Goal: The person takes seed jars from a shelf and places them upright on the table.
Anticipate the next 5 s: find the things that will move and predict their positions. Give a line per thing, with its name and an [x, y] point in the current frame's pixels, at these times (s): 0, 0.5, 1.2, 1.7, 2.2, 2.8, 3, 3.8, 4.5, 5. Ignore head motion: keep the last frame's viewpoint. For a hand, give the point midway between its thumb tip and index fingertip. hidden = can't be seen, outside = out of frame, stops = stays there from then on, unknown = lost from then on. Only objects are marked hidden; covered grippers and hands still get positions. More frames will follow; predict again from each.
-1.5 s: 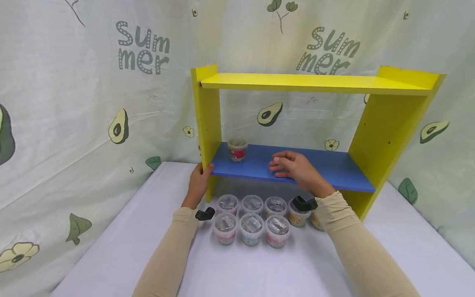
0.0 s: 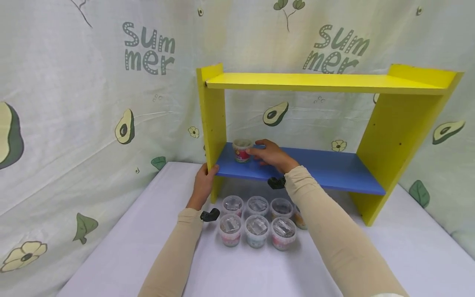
clear plastic seed jar with pink label: [243, 150] [242, 150] [243, 150] [244, 152] [254, 150] [275, 152] [283, 152] [299, 169] [308, 187] [315, 207]
right hand: [252, 146] [248, 145] [245, 144] [247, 145] [257, 143] [278, 144] [285, 146] [303, 165] [314, 184] [320, 203]

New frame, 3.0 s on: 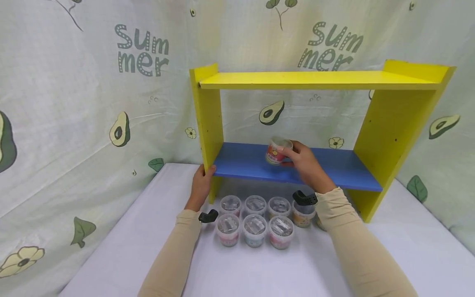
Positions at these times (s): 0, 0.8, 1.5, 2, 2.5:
clear plastic seed jar with pink label: [278, 151] [295, 167] [304, 185] [311, 205] [311, 219]
right hand: [280, 144] [299, 163] [310, 183] [317, 201] [317, 216]

